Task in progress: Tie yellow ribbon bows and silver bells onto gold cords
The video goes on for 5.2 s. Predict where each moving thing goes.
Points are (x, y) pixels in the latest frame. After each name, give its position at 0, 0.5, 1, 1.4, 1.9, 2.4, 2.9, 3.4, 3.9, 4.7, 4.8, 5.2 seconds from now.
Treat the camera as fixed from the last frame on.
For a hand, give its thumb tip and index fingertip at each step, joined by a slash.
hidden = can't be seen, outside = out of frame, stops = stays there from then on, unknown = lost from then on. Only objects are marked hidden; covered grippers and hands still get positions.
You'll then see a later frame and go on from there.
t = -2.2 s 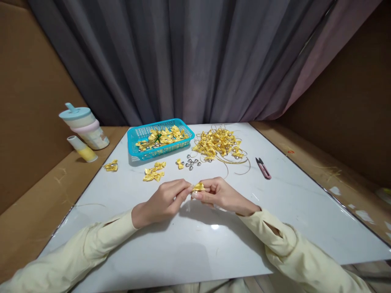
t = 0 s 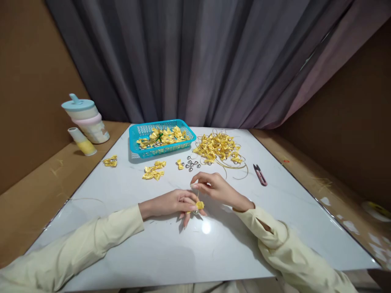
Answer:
yellow ribbon bow: (200, 206) (200, 207) (200, 207) (199, 199) (199, 199) (199, 199) (199, 199) (199, 199) (200, 198) (206, 199) stops
silver bell: (197, 212) (198, 208) (200, 204) stops
gold cord: (244, 177) (244, 177) (236, 168) (228, 177) (206, 180) (209, 181) (208, 182) (204, 181) (203, 182) (204, 185) (204, 184) (201, 188)
right hand: (193, 185)/(193, 187) (202, 173)/(199, 173) (238, 181)/(238, 181) (234, 173)/(237, 175) (210, 179)/(210, 180) (208, 181)/(208, 182) (208, 184)/(207, 184) (205, 185)/(205, 187) (206, 185)/(204, 186) (206, 187)/(204, 186) (206, 188)/(205, 186) (205, 190)/(200, 188)

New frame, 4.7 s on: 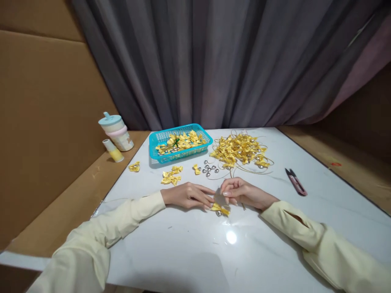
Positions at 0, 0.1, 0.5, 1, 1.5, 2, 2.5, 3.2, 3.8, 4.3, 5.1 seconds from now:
gold cord: (221, 193) (221, 192) (216, 198) (216, 202) (217, 206) (215, 198) (214, 207) (214, 206) (216, 204) (215, 206) (214, 202)
left hand: (207, 207)/(214, 209) (210, 201)/(214, 208) (216, 199)/(208, 207) (216, 213)/(209, 216) (219, 214)/(210, 217) (215, 204)/(208, 211) (216, 210)/(207, 214) (213, 211)/(209, 215) (216, 206)/(211, 212) (214, 207)/(211, 214) (211, 203)/(212, 205)
right hand: (225, 195)/(223, 194) (224, 196)/(223, 194) (223, 199)/(218, 195) (219, 207)/(218, 195) (220, 207)/(216, 195) (229, 184)/(227, 183) (218, 207)/(218, 214) (220, 208)/(216, 214) (222, 205)/(216, 210) (220, 208)/(217, 211) (219, 203)/(215, 206)

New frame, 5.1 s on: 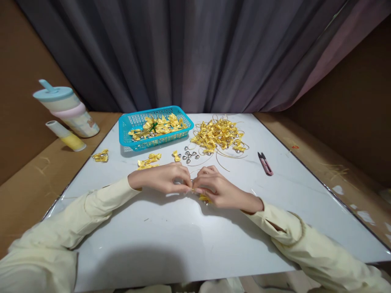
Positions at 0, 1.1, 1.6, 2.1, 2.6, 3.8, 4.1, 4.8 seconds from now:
yellow ribbon bow: (205, 199) (205, 199) (207, 203) (207, 197) (206, 191) (207, 182) (207, 183) (205, 194)
silver bell: (206, 203) (206, 203) (206, 207) (215, 214) hidden hidden hidden hidden
gold cord: (192, 190) (192, 186) (220, 207) (218, 212) (212, 189) (205, 187) (204, 192) (217, 199)
left hand: (190, 191)/(191, 193) (190, 189)/(191, 192) (200, 191)/(200, 185) (208, 205)/(204, 199) (207, 192)/(206, 195) (203, 178)/(201, 186) (203, 181)/(200, 191) (204, 185)/(193, 196)
right hand: (197, 191)/(194, 194) (195, 187)/(192, 191) (233, 206)/(224, 214) (224, 211)/(222, 222) (219, 192)/(210, 199) (212, 181)/(209, 190) (209, 185)/(208, 191) (221, 200)/(220, 204)

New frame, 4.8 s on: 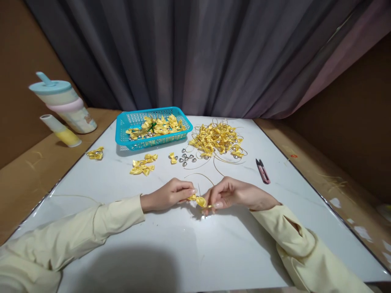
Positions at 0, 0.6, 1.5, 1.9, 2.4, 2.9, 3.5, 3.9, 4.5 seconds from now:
yellow ribbon bow: (198, 200) (201, 211) (196, 183) stops
gold cord: (210, 207) (205, 201) (195, 194) (199, 199) (202, 201) (202, 203) (202, 207) (201, 210) (199, 204)
left hand: (198, 190)/(186, 201) (201, 204)/(191, 210) (196, 199)/(195, 197) (203, 190)/(200, 202) (203, 199)/(201, 206) (201, 204)/(197, 213) (199, 207)/(196, 216) (199, 210)/(194, 220) (200, 207)/(196, 212)
right hand: (214, 207)/(213, 211) (209, 201)/(207, 203) (198, 194)/(197, 199) (201, 198)/(201, 205) (204, 200)/(204, 206) (207, 204)/(204, 209) (206, 209)/(203, 212) (204, 211)/(203, 214) (203, 205)/(201, 208)

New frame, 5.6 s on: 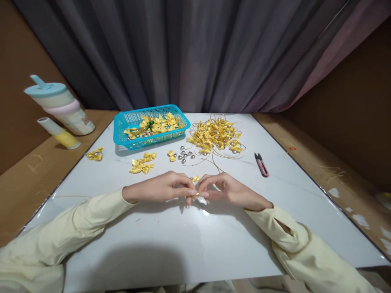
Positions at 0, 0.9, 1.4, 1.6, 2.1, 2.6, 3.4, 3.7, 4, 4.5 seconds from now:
yellow ribbon bow: (195, 179) (193, 183) (190, 176) (185, 172) (178, 179) (182, 197) (189, 183) (187, 177) (186, 178) (184, 175)
gold cord: (197, 195) (199, 181) (200, 189) (199, 190) (204, 187) (197, 173) (209, 180) (196, 188) (196, 180) (193, 177)
left hand: (197, 193)/(192, 205) (195, 176)/(194, 181) (190, 178)/(186, 181) (187, 175)/(183, 176) (181, 181)/(177, 179) (187, 200)/(186, 192) (189, 185)/(199, 181) (189, 180)/(195, 179) (189, 180)/(195, 180) (188, 178)/(189, 172)
right hand: (200, 195)/(199, 199) (201, 182)/(198, 188) (205, 185)/(206, 192) (199, 186)/(201, 191) (204, 181)/(203, 184) (202, 167)/(200, 168) (208, 176)/(209, 182) (199, 186)/(201, 194) (198, 180)/(197, 185) (194, 176)/(194, 181)

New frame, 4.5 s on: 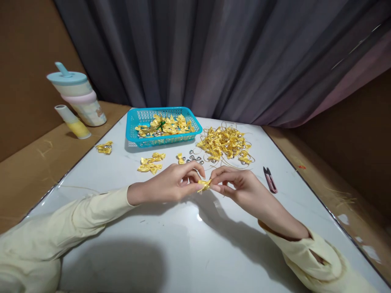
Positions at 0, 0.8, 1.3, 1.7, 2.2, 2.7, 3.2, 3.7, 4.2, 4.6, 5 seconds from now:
gold cord: (208, 186) (209, 183) (208, 189) (207, 188) (207, 194) (207, 193) (206, 194) (207, 190) (206, 189) (209, 186) (203, 199)
left hand: (204, 187)/(203, 180) (205, 182)/(199, 188) (204, 184)/(203, 186) (203, 182)/(202, 189) (201, 180)/(200, 187) (202, 183)/(202, 187) (201, 184)/(202, 188) (201, 185)/(201, 188) (201, 186)/(202, 187) (200, 184)/(200, 187) (201, 194)/(203, 198)
right hand: (209, 185)/(208, 191) (209, 181)/(209, 187) (210, 182)/(208, 188) (213, 184)/(209, 190) (211, 189)/(213, 192) (209, 183)/(209, 189) (211, 182)/(209, 189) (215, 185)/(209, 190) (215, 187)/(209, 189) (212, 180)/(208, 180) (211, 199)/(196, 182)

